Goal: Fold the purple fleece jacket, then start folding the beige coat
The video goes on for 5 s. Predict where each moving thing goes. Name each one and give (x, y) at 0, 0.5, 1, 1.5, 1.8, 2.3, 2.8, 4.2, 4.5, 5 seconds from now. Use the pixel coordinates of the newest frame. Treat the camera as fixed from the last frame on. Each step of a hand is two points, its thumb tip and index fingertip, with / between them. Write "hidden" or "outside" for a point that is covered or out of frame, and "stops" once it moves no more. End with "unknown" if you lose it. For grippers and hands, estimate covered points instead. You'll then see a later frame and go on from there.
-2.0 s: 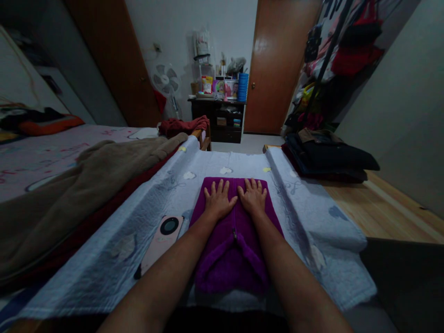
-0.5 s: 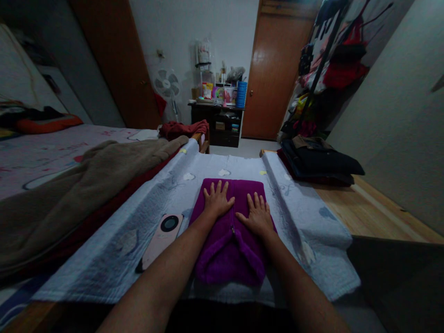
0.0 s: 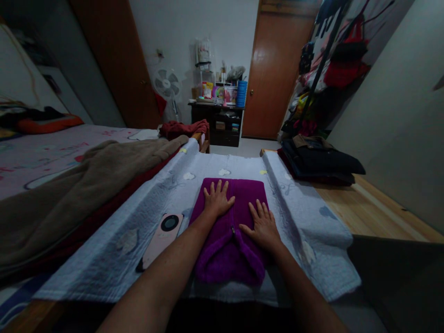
right hand: (240, 225)/(250, 204) (244, 236)/(251, 210) (250, 242)/(255, 215) (256, 246)/(260, 221) (251, 216)/(249, 209) (234, 217)/(235, 203) (234, 221)/(235, 206) (247, 237)/(247, 217) (253, 241)/(255, 220) (253, 204)/(250, 203)

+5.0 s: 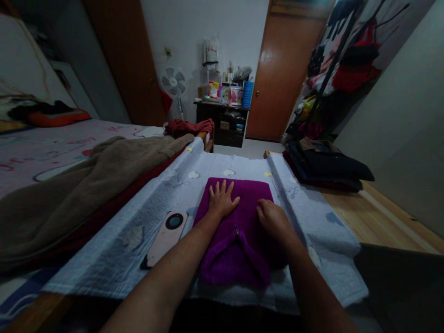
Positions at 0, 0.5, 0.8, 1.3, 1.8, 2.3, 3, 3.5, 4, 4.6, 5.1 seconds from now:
right hand: (259, 206)/(255, 205) (244, 200)/(245, 187) (242, 201)/(248, 188) (252, 209)/(259, 197) (243, 183)/(243, 182) (244, 185)/(246, 180) stops

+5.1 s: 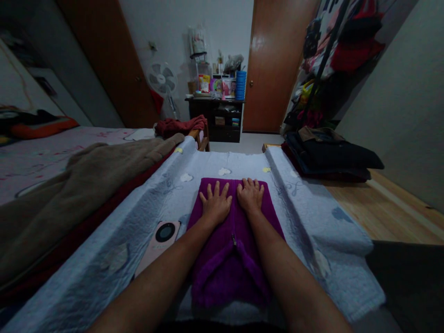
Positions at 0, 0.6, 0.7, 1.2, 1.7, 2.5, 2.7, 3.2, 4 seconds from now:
right hand: (241, 186)/(243, 179) (247, 183)/(254, 181) (249, 184)/(254, 181) (244, 195)/(255, 184) (238, 214)/(249, 194) (242, 223)/(248, 205) (242, 223)/(248, 204) (249, 238)/(250, 217) (261, 246)/(259, 232)

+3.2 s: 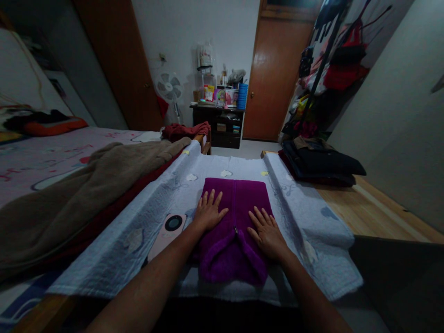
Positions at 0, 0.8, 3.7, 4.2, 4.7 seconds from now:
purple fleece jacket: (235, 221) (235, 221) (235, 211) stops
right hand: (248, 229)/(249, 213) (258, 236)/(256, 226) (256, 200)/(261, 187) (250, 188)/(252, 184) (246, 181)/(250, 181)

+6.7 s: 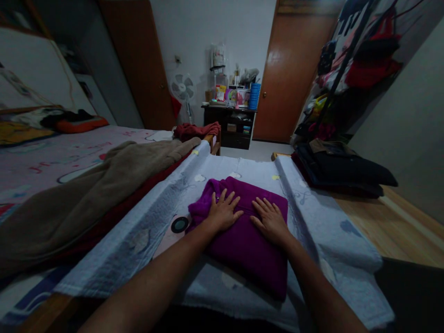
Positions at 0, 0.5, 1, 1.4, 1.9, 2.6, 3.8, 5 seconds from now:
purple fleece jacket: (243, 225) (243, 225) (243, 225) (244, 226) (243, 227) (247, 231) (342, 230) (386, 238)
left hand: (245, 211)/(242, 199) (240, 224)/(245, 215) (230, 257)/(226, 268) (224, 250)/(223, 249) (231, 236)/(228, 230) (214, 217)/(215, 213) unknown
right hand: (251, 216)/(252, 201) (252, 217)/(253, 202) (256, 193)/(260, 188) (255, 193)/(259, 194) (255, 194)/(260, 199) (275, 217)/(272, 214) (375, 221)/(365, 203) (409, 235)/(400, 227)

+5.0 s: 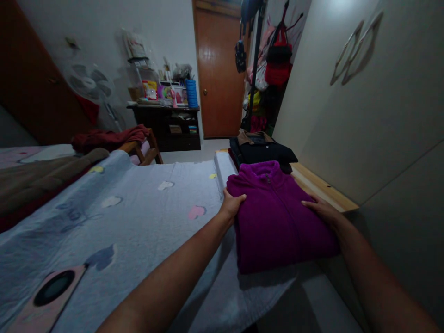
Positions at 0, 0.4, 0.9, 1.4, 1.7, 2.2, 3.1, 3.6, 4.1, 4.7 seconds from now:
left hand: (247, 195)/(232, 185) (261, 189)/(260, 175) (265, 194)/(257, 184) (256, 193)/(250, 180) (247, 207)/(230, 191) (253, 206)/(241, 189) (263, 203)/(257, 189) (209, 238)/(210, 220) (167, 251)/(168, 234) (164, 253)/(165, 235)
right hand: (300, 201)/(297, 195) (278, 182)/(278, 170) (264, 184)/(264, 181) (288, 192)/(290, 185) (294, 196)/(295, 198) (299, 192)/(302, 190) (263, 194)/(263, 185) (262, 194)/(261, 187) (186, 225)/(187, 214) (183, 226)/(184, 218)

